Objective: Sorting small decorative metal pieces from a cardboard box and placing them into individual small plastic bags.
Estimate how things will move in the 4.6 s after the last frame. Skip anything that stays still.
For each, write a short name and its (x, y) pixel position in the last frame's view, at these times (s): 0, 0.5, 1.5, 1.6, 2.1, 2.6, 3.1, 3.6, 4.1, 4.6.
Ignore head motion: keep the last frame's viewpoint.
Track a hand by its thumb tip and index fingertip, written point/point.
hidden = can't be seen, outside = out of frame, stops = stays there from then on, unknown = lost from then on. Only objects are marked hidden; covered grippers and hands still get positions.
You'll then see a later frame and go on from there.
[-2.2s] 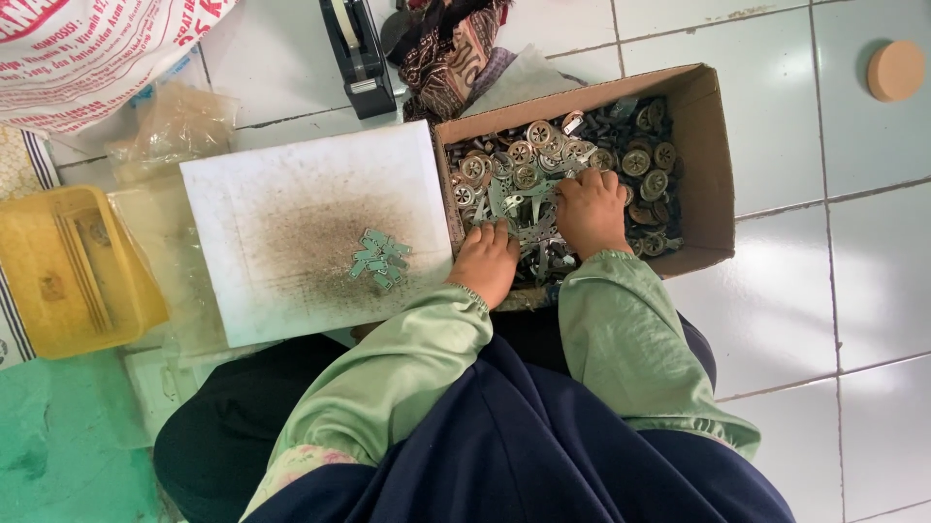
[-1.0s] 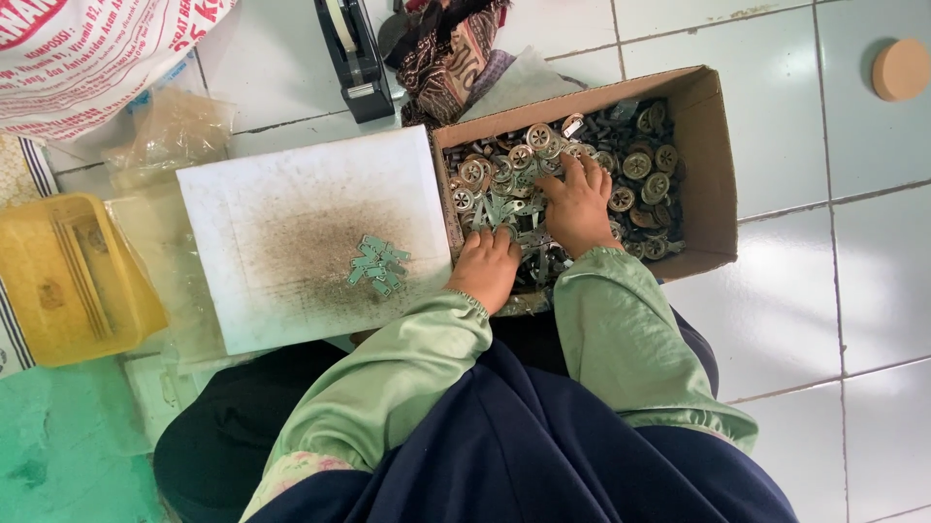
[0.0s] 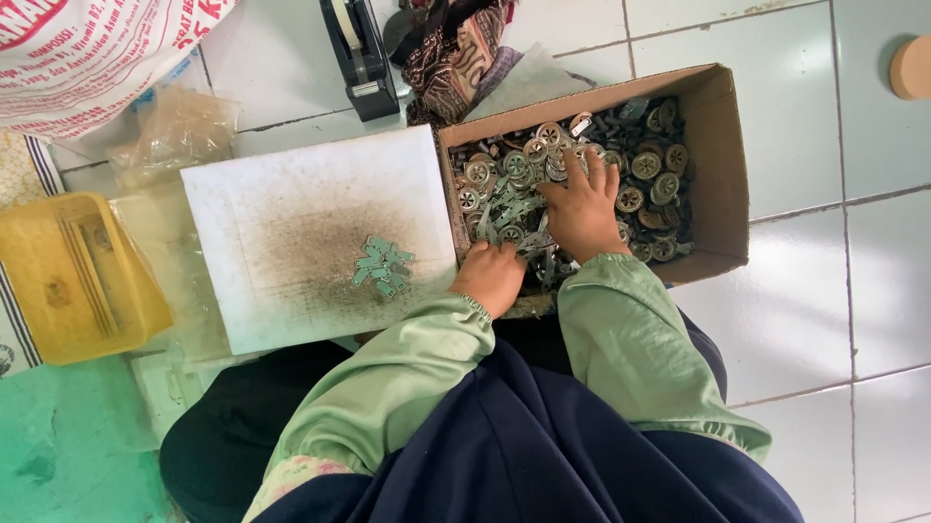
left hand: (512, 266)/(507, 269) (512, 266)/(503, 274) (510, 249)/(526, 224) (510, 239)/(521, 211) (508, 266)/(513, 257) (444, 317)/(446, 313) (372, 286)/(368, 275) (359, 359)/(359, 350) (250, 476)/(249, 480) (234, 434)/(221, 404)
right hand: (553, 196)/(542, 191) (530, 208)/(546, 176) (524, 220)/(525, 212) (522, 223)/(525, 217) (517, 232)/(513, 222) (512, 244)/(512, 240) (402, 265)/(402, 258) (457, 282)/(450, 274) (347, 377)/(333, 391) (203, 316)/(194, 312)

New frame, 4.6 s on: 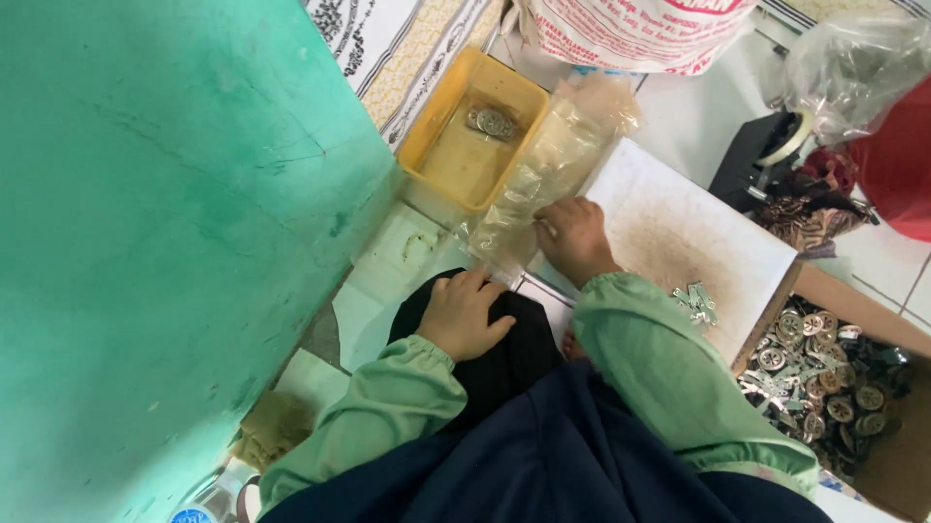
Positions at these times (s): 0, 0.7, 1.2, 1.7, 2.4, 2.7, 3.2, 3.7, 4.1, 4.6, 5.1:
small clear plastic bag: (527, 218) (533, 215) (561, 247) (599, 357) (599, 374) (642, 413) (679, 405) (680, 407) (689, 417) (705, 434) (685, 427)
left hand: (511, 317)/(502, 287) (517, 283)/(501, 269) (527, 281)/(510, 236) (581, 311)/(578, 296) (581, 325)/(575, 311) (513, 239)/(503, 229) (679, 405)/(705, 385) (658, 395)/(647, 381) (649, 396)/(638, 381) (696, 439)/(727, 395) (673, 421)/(671, 404)
right hand: (537, 224)/(538, 216) (560, 172)/(563, 167) (608, 273)/(624, 255) (610, 396)/(611, 396) (617, 462)/(610, 454) (685, 430)/(694, 433) (692, 409)/(713, 405) (716, 423)/(735, 438) (752, 440)/(759, 457) (739, 450)/(733, 446) (681, 459)/(685, 450)

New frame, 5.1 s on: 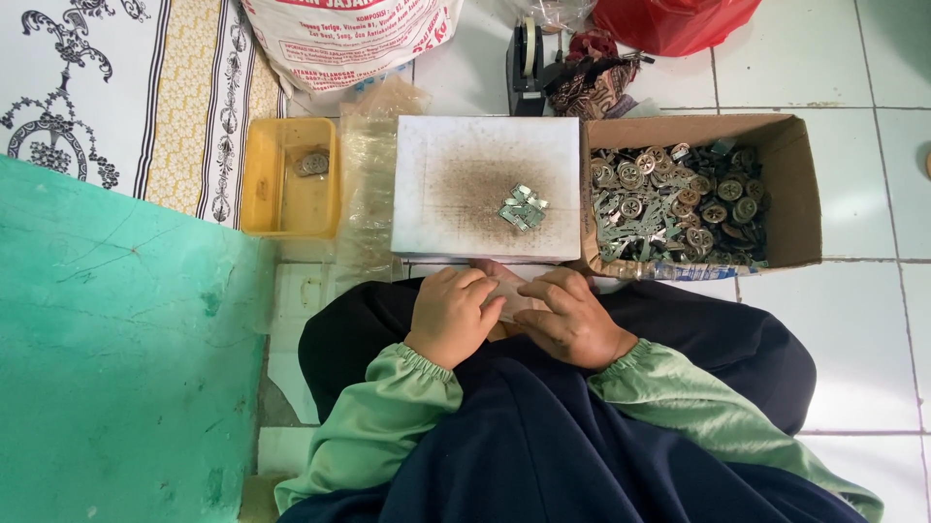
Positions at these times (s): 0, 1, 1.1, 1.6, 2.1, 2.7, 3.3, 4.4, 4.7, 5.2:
small clear plastic bag: (512, 295) (494, 292) (495, 292) (497, 293) (499, 294) (500, 293) (498, 289) (454, 277) (457, 280) (469, 282)
small flat silver metal piece: hidden hidden hidden hidden hidden (533, 225) (520, 249) hidden hidden hidden
left hand: (506, 297)/(496, 286) (475, 291)/(488, 274) (476, 291)/(488, 274) (477, 291)/(489, 275) (479, 290)/(491, 275) (479, 292)/(491, 275) (481, 290)/(493, 272) (425, 274)/(440, 250) (427, 277)/(444, 252) (444, 283)/(461, 259)
right hand: (516, 319)/(517, 311) (538, 224)/(544, 211) (537, 226)/(542, 210) (542, 228)/(548, 219) (540, 242)/(538, 223) (539, 236)/(541, 229) (527, 258)/(524, 238) (528, 237)/(543, 214) (536, 232)/(542, 217) (538, 226)/(539, 223)

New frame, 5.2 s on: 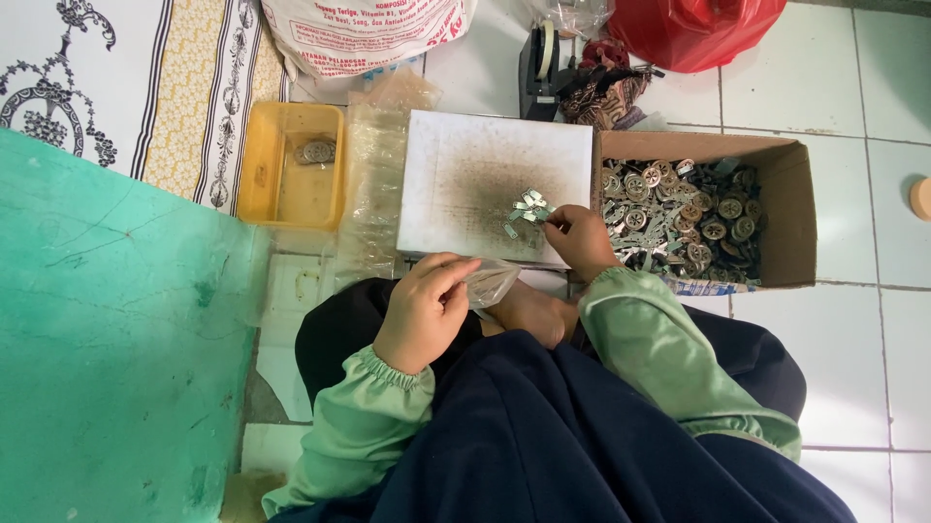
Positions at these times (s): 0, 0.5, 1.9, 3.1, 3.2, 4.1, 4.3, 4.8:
small flat silver metal piece: (544, 219) (504, 257) hidden hidden hidden hidden hidden hidden
small flat silver metal piece: hidden hidden hidden hidden hidden (552, 216) (553, 215) (514, 261)
left hand: (462, 283)/(483, 259) (481, 274)/(500, 254) (446, 282)/(465, 255) (472, 282)/(491, 258) stops
right hand: (549, 227)/(549, 224) (517, 261)/(514, 252) (520, 233)/(510, 220) (558, 216)/(565, 206) (543, 221)/(559, 204) (555, 227)/(553, 215) (553, 226)/(553, 215) (518, 260)/(521, 251)

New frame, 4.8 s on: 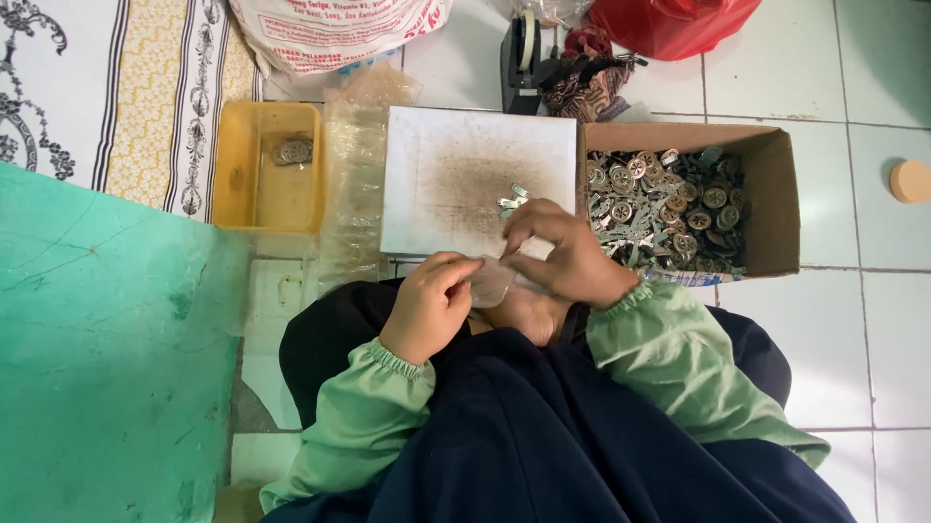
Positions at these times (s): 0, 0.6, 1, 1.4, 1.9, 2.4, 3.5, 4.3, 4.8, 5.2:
small clear plastic bag: (490, 283) (491, 295) (491, 294) (491, 291) (493, 289) (483, 286) (479, 248) (481, 257) (484, 259) (490, 253)
small flat silver metal piece: hidden (526, 218) (526, 218) (531, 213) (500, 269) hidden hidden hidden hidden hidden
small flat silver metal piece: hidden hidden hidden hidden (532, 211) (532, 211) (532, 211) (533, 210) (541, 200) (483, 260)
left hand: (465, 280)/(482, 259) (460, 292)/(484, 271) (462, 288)/(485, 270) (464, 287)/(486, 267) (471, 282)/(488, 263) (452, 285)/(472, 263) (449, 244)/(467, 223) (453, 260)/(469, 233) (457, 262)/(473, 236) (465, 249)/(480, 225)
right hand: (506, 260)/(509, 251) (549, 214)/(550, 203) (527, 223)/(535, 205) (529, 223)/(536, 216) (509, 269)/(510, 258) (551, 205)/(550, 197) (537, 218)/(544, 204) (537, 213)/(537, 206) (547, 208)/(545, 194) (504, 229)/(502, 221)

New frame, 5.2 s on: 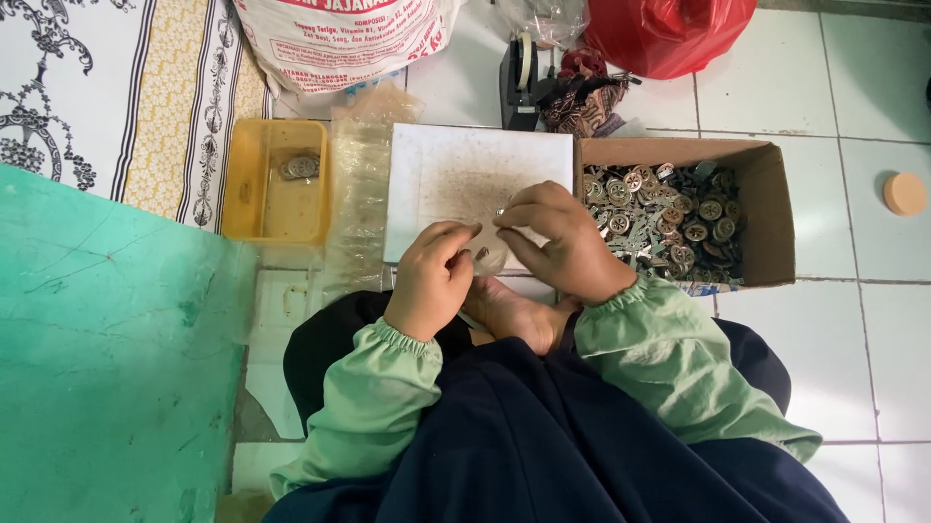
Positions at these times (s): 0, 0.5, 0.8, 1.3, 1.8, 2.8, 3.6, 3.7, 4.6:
small clear plastic bag: (487, 253) (470, 243) (465, 247) (468, 251) (487, 252) (470, 246) (480, 246) (486, 243) (482, 239)
small flat silver metal piece: (508, 223) (508, 223) (508, 223) (512, 220) (501, 241) hidden hidden hidden hidden
small flat silver metal piece: (505, 214) (505, 214) (505, 214) (505, 214) (505, 214) (510, 217) (487, 235) (481, 232) hidden
left hand: (463, 249)/(477, 226) (441, 244)/(457, 219) (438, 251)/(452, 224) (442, 253)/(457, 226) (461, 254)/(476, 228) (441, 250)/(458, 221) (458, 243)/(472, 218) (461, 240)/(475, 215) (452, 241)/(474, 214)
right hand: (500, 228)/(499, 220) (513, 228)/(518, 210) (513, 229)/(519, 215) (526, 223)/(520, 218) (513, 233)/(505, 229) (512, 226)/(515, 219) (495, 230)/(490, 227) (499, 221)/(491, 216) (530, 200)/(523, 198)

